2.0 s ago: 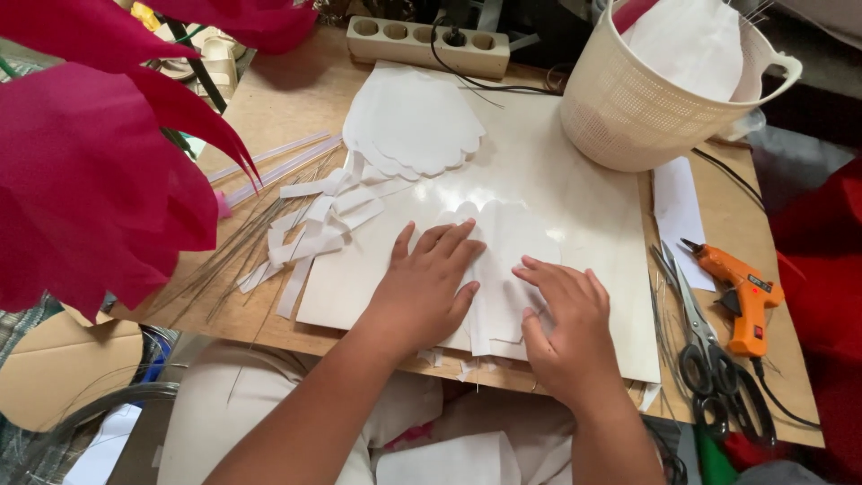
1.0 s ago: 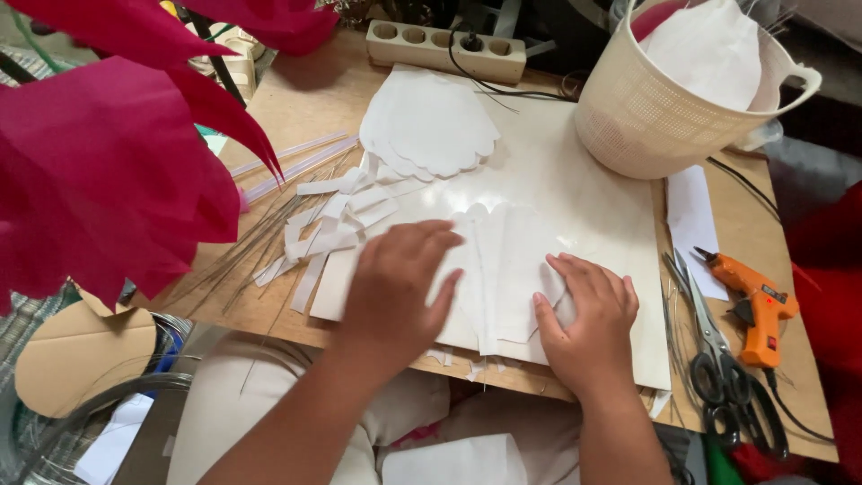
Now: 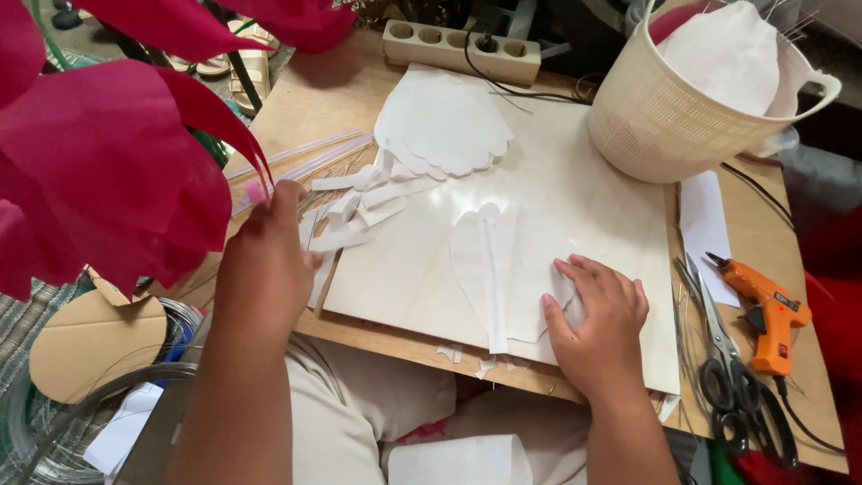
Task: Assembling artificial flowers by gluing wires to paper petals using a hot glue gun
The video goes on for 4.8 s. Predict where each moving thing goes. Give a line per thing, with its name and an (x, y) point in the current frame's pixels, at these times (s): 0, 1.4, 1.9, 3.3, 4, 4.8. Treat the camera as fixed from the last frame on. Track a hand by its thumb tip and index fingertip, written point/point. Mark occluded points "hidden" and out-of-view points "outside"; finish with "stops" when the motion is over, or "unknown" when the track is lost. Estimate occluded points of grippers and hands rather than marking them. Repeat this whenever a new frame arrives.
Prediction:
thin metal wire: hidden (454, 298) (538, 292) (532, 301) stops
left hand: (309, 259)/(297, 202) (453, 253)/(444, 238) (519, 312)/(537, 278) (516, 318)/(539, 281) (518, 317)/(542, 286) (521, 317)/(536, 263)
right hand: (547, 295)/(557, 266) (465, 390)/(462, 388) (539, 353)/(537, 344) (517, 368)/(523, 326) (518, 363)/(527, 328) (528, 352)/(532, 326)

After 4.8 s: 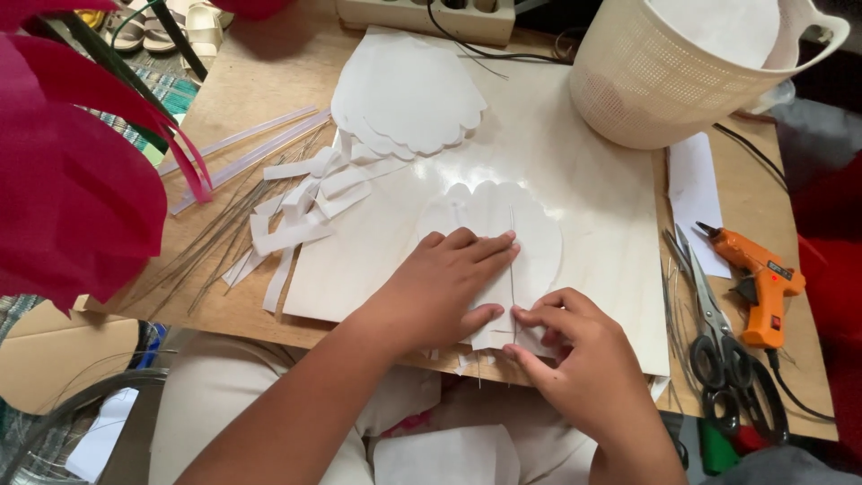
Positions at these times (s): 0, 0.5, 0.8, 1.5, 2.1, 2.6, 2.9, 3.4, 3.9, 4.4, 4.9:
left hand: (500, 310)/(514, 250) (510, 300)/(523, 250) (511, 299)/(526, 249) (515, 299)/(525, 248) (510, 300)/(524, 248) (508, 296)/(521, 253) (509, 298)/(521, 253) (510, 298)/(518, 254) (507, 311)/(520, 253) (523, 321)/(521, 254) (516, 320)/(520, 257)
right hand: (508, 348)/(512, 319) (500, 364)/(511, 320) (496, 371)/(512, 321) stops

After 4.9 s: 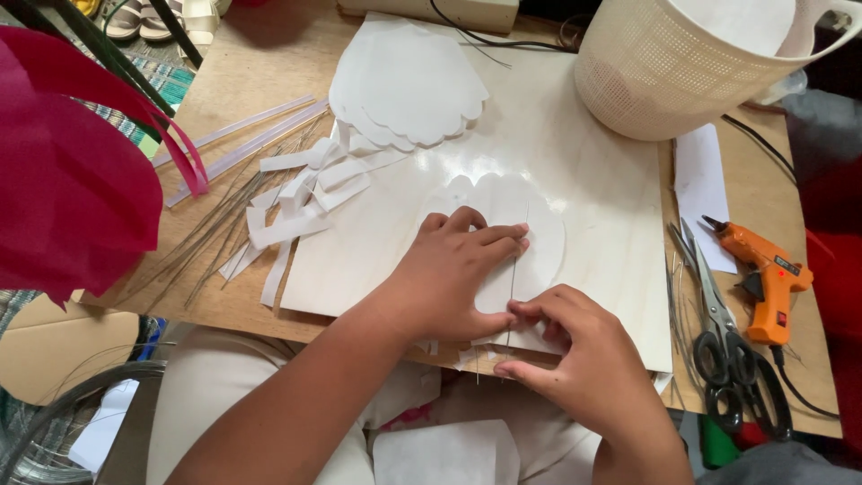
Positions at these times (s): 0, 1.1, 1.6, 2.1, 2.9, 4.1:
right hand: (497, 368)/(510, 314) (497, 367)/(510, 313) (501, 350)/(515, 305) (515, 329)/(522, 305) (510, 368)/(507, 387) (504, 363)/(503, 380)

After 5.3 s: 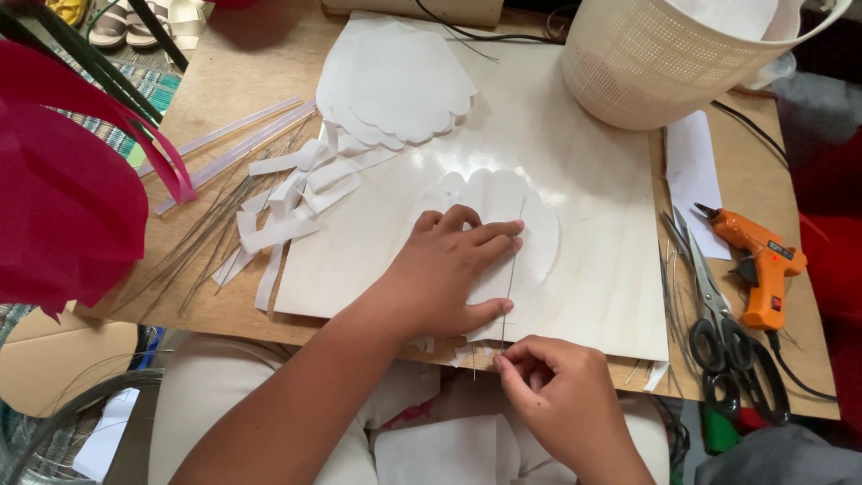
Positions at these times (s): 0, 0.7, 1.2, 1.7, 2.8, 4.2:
orange hot glue gun: (765, 248) (765, 248) (765, 248) (761, 246) (616, 202) (596, 207)
right hand: (502, 363)/(500, 375) (523, 352)/(522, 375) (691, 282)/(691, 278) (751, 290)/(776, 286) (604, 227)/(603, 241) (589, 231)/(597, 263)

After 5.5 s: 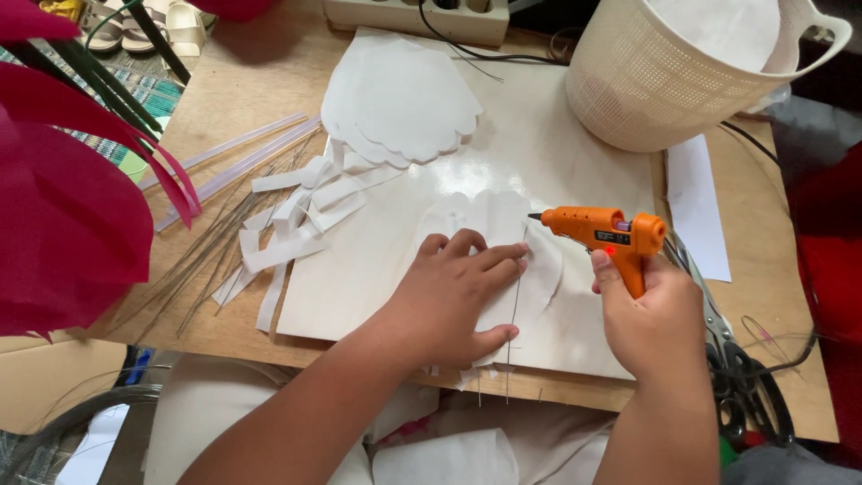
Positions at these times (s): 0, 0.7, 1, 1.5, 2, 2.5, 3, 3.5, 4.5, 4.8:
orange hot glue gun: (613, 233) (612, 234) (606, 235) (595, 235) (600, 236) (681, 220) (766, 261) (747, 268) stops
white paper strip: hidden hidden hidden hidden hidden hidden hidden hidden (254, 219) (332, 338)
right hand: (604, 255)/(601, 280) (600, 255)/(602, 279) (595, 259)/(595, 276) (583, 258)/(600, 294) (588, 260)/(599, 289) (666, 247)/(658, 272) (770, 281)/(751, 306) (459, 220)/(451, 197) (406, 157)/(382, 149) (484, 225)/(470, 228)

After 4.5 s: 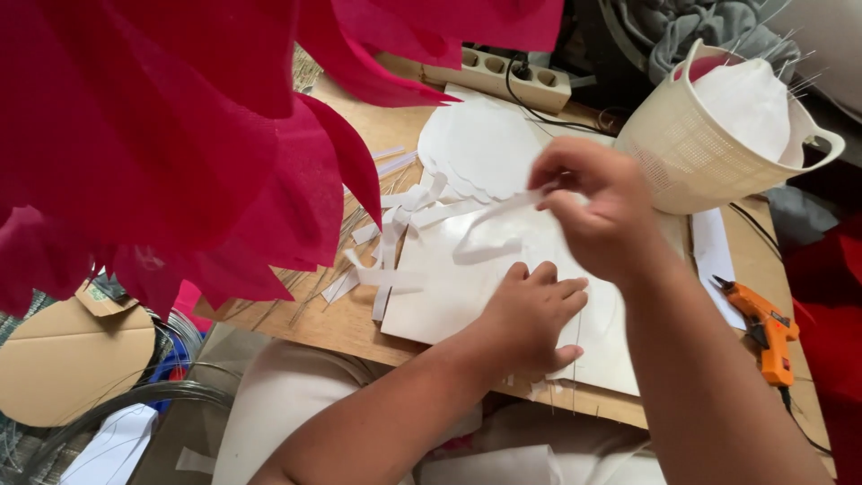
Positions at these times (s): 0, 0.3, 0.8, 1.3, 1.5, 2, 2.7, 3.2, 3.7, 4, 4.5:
white paper strip: (474, 229) (564, 317) (606, 318) (598, 296) stops
right hand: (548, 196)/(531, 188) (634, 252)/(615, 254) (608, 278)/(610, 278) (592, 263)/(590, 250) (590, 262)/(588, 249) (590, 264)/(592, 254) (595, 266)/(599, 259) (593, 258)/(598, 254) (589, 261)/(597, 259) (608, 245)/(604, 248) (610, 251)/(601, 242)

